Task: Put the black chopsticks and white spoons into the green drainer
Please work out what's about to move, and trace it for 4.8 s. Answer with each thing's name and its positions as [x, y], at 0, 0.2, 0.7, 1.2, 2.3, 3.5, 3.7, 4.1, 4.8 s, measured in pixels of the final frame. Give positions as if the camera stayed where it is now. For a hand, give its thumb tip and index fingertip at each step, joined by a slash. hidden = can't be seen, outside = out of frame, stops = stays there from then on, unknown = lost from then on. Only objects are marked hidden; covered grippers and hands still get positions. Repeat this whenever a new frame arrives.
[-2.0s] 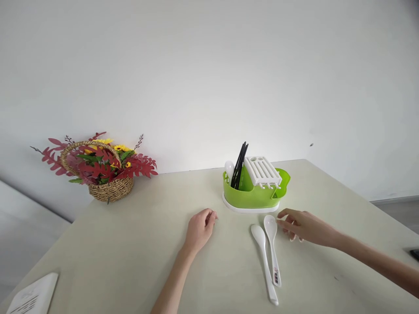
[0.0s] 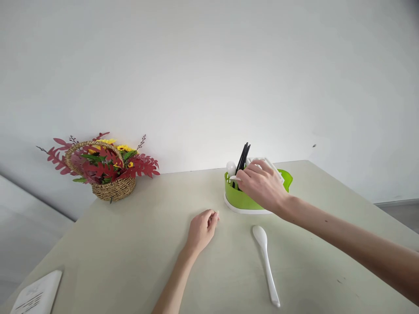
long white spoon: [266, 261] [266, 261] [266, 261] [266, 261] [268, 264] [251, 174] [247, 180] [243, 189] [306, 173]
right hand: [245, 175]/[244, 184] [244, 178]/[240, 184] [234, 183]/[232, 182] [265, 222]/[253, 229] [255, 243]/[248, 223] [259, 173]/[248, 173] [254, 178]/[245, 178] [251, 188]/[240, 190] [246, 191]/[238, 185]

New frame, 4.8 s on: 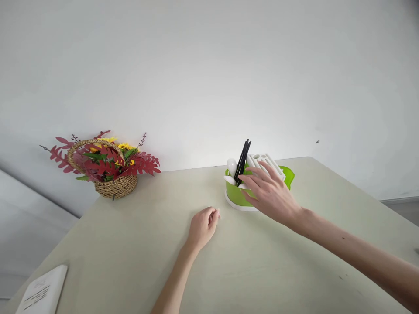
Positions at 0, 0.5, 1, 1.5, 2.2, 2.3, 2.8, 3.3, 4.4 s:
green drainer with white rack: [254, 189] [262, 184] [285, 179] [303, 175] [304, 172] stops
right hand: [246, 187]/[238, 182] [251, 185]/[251, 161] [278, 177]/[280, 152] [301, 172]/[302, 149] [271, 218]/[264, 228] [269, 218]/[263, 227] [265, 217]/[259, 224] stops

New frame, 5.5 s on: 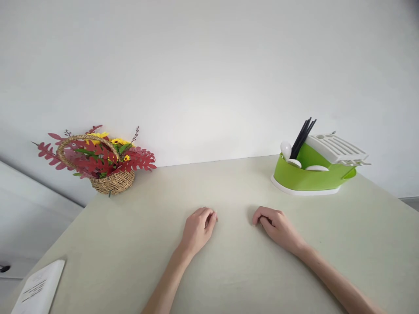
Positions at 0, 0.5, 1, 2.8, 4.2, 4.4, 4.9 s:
green drainer with white rack: [312, 170] [312, 170] [312, 170] hidden [234, 189] [232, 194] [233, 205]
left hand: [215, 214]/[215, 224] [214, 213]/[215, 222] [215, 214]/[215, 223] [215, 214]/[216, 223] [198, 201]/[200, 212] [195, 199]/[197, 210] [174, 191]/[182, 198]
right hand: [264, 220]/[256, 226] [266, 216]/[257, 216] [308, 195]/[332, 184] unknown

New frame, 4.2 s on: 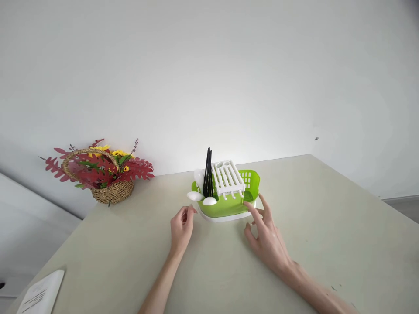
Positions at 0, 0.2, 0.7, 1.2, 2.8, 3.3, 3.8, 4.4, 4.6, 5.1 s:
green drainer with white rack: [226, 195] [232, 205] hidden hidden hidden hidden hidden hidden hidden hidden
bunch of black chopsticks: [208, 174] [208, 174] [208, 174] [205, 174] [129, 291] [131, 253] [103, 305] outside outside outside
long white spoon: [209, 201] [209, 201] [209, 201] [209, 201] [209, 201] [209, 201] [209, 201] [209, 201] [209, 201] [209, 226]
left hand: [193, 208]/[196, 218] [191, 206]/[194, 216] [171, 199]/[178, 205] [211, 160]/[201, 158] [144, 187]/[148, 200] [151, 218]/[153, 226] [147, 227]/[148, 225] [144, 227]/[142, 225] [154, 228]/[151, 220] [225, 273]/[221, 248]
right hand: [251, 224]/[243, 206] [250, 226]/[241, 211] [254, 223]/[246, 207] [254, 223]/[246, 207] [256, 229]/[248, 213] [266, 252]/[259, 237] [277, 277]/[268, 257] [284, 293]/[273, 268] [284, 294]/[273, 267] [286, 298]/[277, 273]

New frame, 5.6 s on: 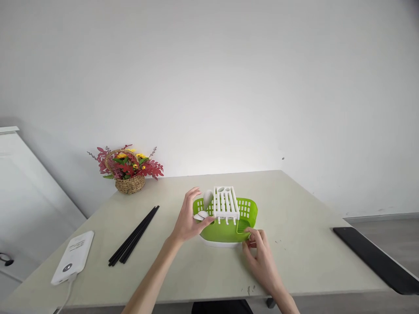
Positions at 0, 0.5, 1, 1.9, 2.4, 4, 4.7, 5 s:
white spoon with barcode label: hidden hidden hidden hidden hidden hidden [166, 196] [160, 225]
long white spoon: [202, 215] [197, 207] hidden hidden hidden hidden [168, 198] [162, 228]
white plastic spoon: [208, 200] [208, 200] [207, 201] [207, 199] [207, 202] [201, 203] [166, 193] [163, 222]
left hand: [213, 216]/[203, 194] [208, 204]/[204, 191] [206, 194]/[209, 192] [212, 197]/[213, 195] [210, 198]/[212, 197] [204, 186]/[203, 195] [159, 178]/[161, 184] [165, 200]/[164, 206]

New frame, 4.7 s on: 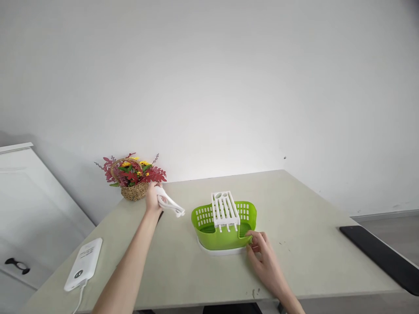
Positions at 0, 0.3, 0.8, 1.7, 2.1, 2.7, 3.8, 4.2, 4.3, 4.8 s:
green drainer with white rack: [224, 225] [224, 225] [224, 225] [224, 225] [224, 225] [204, 201] [173, 194] stops
white spoon with barcode label: [168, 201] [164, 230] [160, 242] [167, 241] stops
long white spoon: [170, 204] [166, 233] [162, 244] [172, 243] stops
white plastic spoon: [168, 199] [166, 227] [162, 241] [166, 241] stops
left hand: [162, 184]/[164, 190] [168, 205]/[168, 211] [175, 215]/[170, 223] [188, 207]/[184, 212] [221, 192]/[223, 189] [207, 191]/[212, 181] [219, 242]/[221, 227] [224, 261]/[221, 242] [223, 262]/[222, 243] [223, 264]/[223, 246]
right hand: [249, 244]/[245, 236] [249, 244]/[245, 237] [249, 244]/[245, 237] [250, 244]/[246, 236] [250, 244]/[246, 236] [251, 243]/[251, 229] [247, 246]/[243, 246] stops

